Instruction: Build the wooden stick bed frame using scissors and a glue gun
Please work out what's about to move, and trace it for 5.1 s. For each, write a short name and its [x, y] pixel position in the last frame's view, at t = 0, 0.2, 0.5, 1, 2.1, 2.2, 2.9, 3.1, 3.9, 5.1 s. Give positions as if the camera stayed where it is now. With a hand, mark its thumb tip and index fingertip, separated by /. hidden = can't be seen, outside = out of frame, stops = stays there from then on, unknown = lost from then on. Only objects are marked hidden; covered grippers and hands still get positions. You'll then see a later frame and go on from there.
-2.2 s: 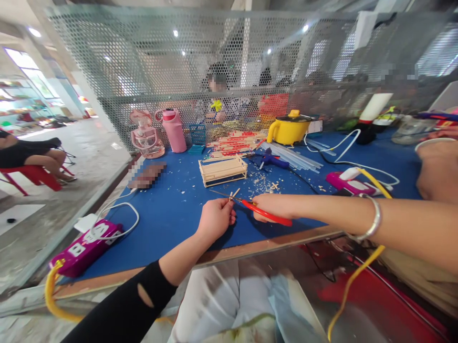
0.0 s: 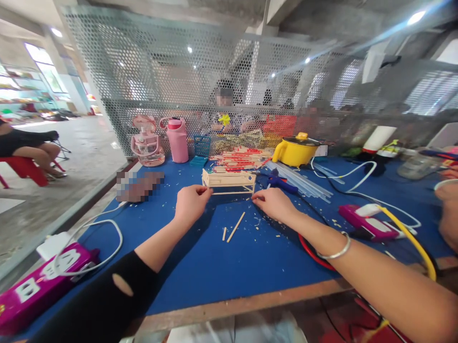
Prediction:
wooden stick bed frame: [229, 181] [227, 179] [226, 181] [228, 187] [237, 193] stops
left hand: [211, 190]/[210, 196] [213, 189]/[210, 197] [214, 193]/[211, 202] [221, 203]/[218, 210] [222, 206]/[221, 179] [224, 204]/[222, 178] [223, 204]/[226, 179] [222, 204]/[227, 180] [221, 205]/[228, 181] [216, 214]/[214, 181]
right hand: [256, 200]/[253, 200] [251, 199]/[248, 201] [236, 195]/[237, 199] [219, 190]/[218, 191] [233, 202]/[235, 206] [235, 200]/[235, 204] [226, 201]/[223, 203] [226, 201]/[223, 202] [226, 201]/[222, 203] [236, 204]/[233, 200]

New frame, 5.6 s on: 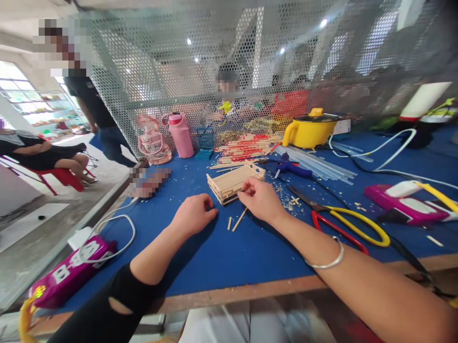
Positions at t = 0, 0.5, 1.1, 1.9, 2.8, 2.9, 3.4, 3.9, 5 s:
wooden stick bed frame: [235, 183] [236, 182] [237, 178] [225, 185] [243, 196] [242, 196] [241, 196] [242, 199] [239, 192]
tiny wooden stick piece: hidden hidden hidden hidden [206, 185] [206, 185] [206, 186] [206, 186] [224, 175]
left hand: [215, 209]/[211, 209] [195, 193]/[199, 175] [220, 193]/[216, 175] [216, 192]/[210, 181] [210, 195]/[212, 190] [210, 194]/[211, 190] [210, 192]/[211, 189] [209, 188]/[211, 193] [210, 189]/[211, 177]
right hand: [241, 192]/[243, 194] [230, 203]/[232, 200] [233, 205]/[231, 206] [222, 160]/[221, 159] [206, 183]/[205, 187] [206, 182]/[204, 186] [206, 184]/[205, 187] [207, 186]/[207, 187] [224, 175]/[227, 178]

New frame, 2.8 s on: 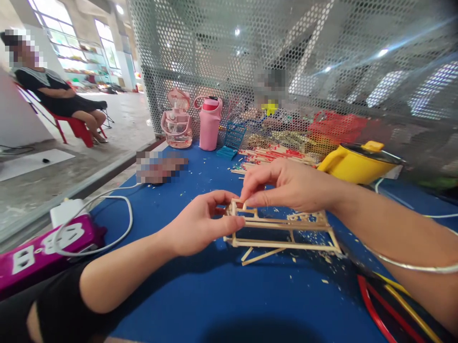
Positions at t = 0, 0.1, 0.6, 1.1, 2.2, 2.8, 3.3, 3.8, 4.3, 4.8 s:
wooden stick bed frame: [281, 230] [280, 229] [280, 229] [280, 233] [276, 221] [271, 221] [271, 220] [272, 220] [265, 218] [265, 218]
tiny wooden stick piece: [245, 205] [244, 203] [242, 204] [242, 204] [279, 202] [279, 249] [276, 246] [276, 246] [299, 259] [297, 328]
left hand: [247, 220]/[245, 209] [246, 218]/[244, 209] [248, 217]/[245, 208] [247, 208]/[245, 215] [248, 211]/[248, 191] [260, 206]/[253, 179] [261, 199]/[251, 173] [259, 181]/[254, 171] [226, 202]/[222, 191] [282, 309]/[289, 272]
right hand: [247, 202]/[243, 206] [245, 199]/[241, 204] [243, 201]/[240, 203] [244, 205]/[243, 206] [281, 202]/[282, 207] [288, 249]/[282, 248] [287, 245]/[280, 249] [287, 244]/[280, 248] [309, 263]/[304, 264] [305, 335]/[299, 336]

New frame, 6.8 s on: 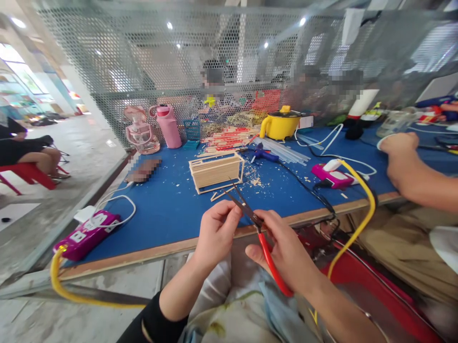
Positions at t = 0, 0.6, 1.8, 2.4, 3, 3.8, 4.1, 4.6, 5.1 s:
scissors with red and yellow handles: [263, 236] [259, 237] [292, 194] stops
wooden stick bed frame: [217, 172] [217, 172] [217, 172] [217, 172] [217, 170] [226, 173] stops
tiny wooden stick piece: hidden hidden [238, 207] hidden hidden [224, 210] [223, 212] [209, 188] [194, 163]
left hand: [242, 206]/[248, 212] [240, 212]/[248, 218] [236, 210]/[238, 211] [215, 192]/[217, 189] [200, 170]/[184, 146] [207, 191]/[194, 153] [207, 192]/[194, 153] [208, 188]/[199, 162] [207, 186]/[198, 161]
right hand: [245, 244]/[250, 215] [243, 247]/[249, 218] [284, 198]/[295, 191] [213, 184]/[215, 189] [211, 156]/[215, 162] [231, 206]/[227, 213] [229, 206]/[226, 214] [206, 159]/[205, 167] [195, 162]/[201, 167]

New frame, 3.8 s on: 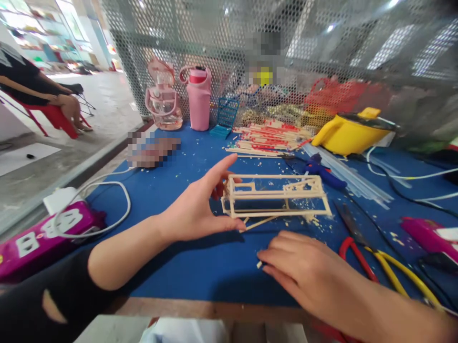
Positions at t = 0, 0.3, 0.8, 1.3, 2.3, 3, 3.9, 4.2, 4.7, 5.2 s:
wooden stick bed frame: [274, 197] [275, 198] [268, 200] [273, 199] [276, 218] [275, 207] [273, 201] stops
tiny wooden stick piece: [259, 264] [258, 269] [247, 224] [234, 175] hidden hidden [227, 173] [228, 173] [235, 177] [231, 175]
left hand: [242, 229]/[237, 156] [242, 230]/[237, 157] [246, 225]/[240, 172] [246, 222]/[238, 170] [230, 245]/[241, 205] [237, 204]/[236, 186] [232, 188]/[233, 190] [236, 184]/[235, 189] [239, 183]/[240, 188] [240, 183]/[241, 188]
right hand: [274, 263]/[263, 272] [270, 263]/[262, 274] [269, 183]/[255, 192] [240, 178]/[241, 184] [277, 173]/[273, 175] [238, 171]/[238, 173] [237, 173]/[249, 184] [237, 170]/[248, 185] [241, 167]/[230, 164] [231, 172]/[232, 173]

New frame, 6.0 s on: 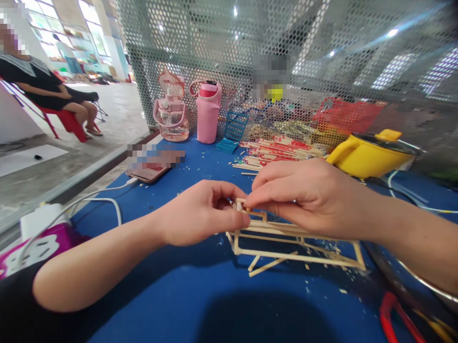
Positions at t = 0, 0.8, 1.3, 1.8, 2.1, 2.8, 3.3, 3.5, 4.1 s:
scissors with red and yellow handles: [401, 308] [401, 308] [401, 308] [401, 308] outside hidden hidden hidden hidden
wooden stick bed frame: [295, 238] [295, 240] [279, 219] stops
tiny wooden stick piece: [248, 208] [240, 205] [358, 302] hidden hidden hidden hidden hidden hidden
left hand: [253, 222]/[251, 216] [252, 220]/[252, 220] [233, 196]/[229, 180] unknown
right hand: [262, 200]/[245, 213] [256, 207]/[245, 215] [373, 309]/[361, 308] unknown

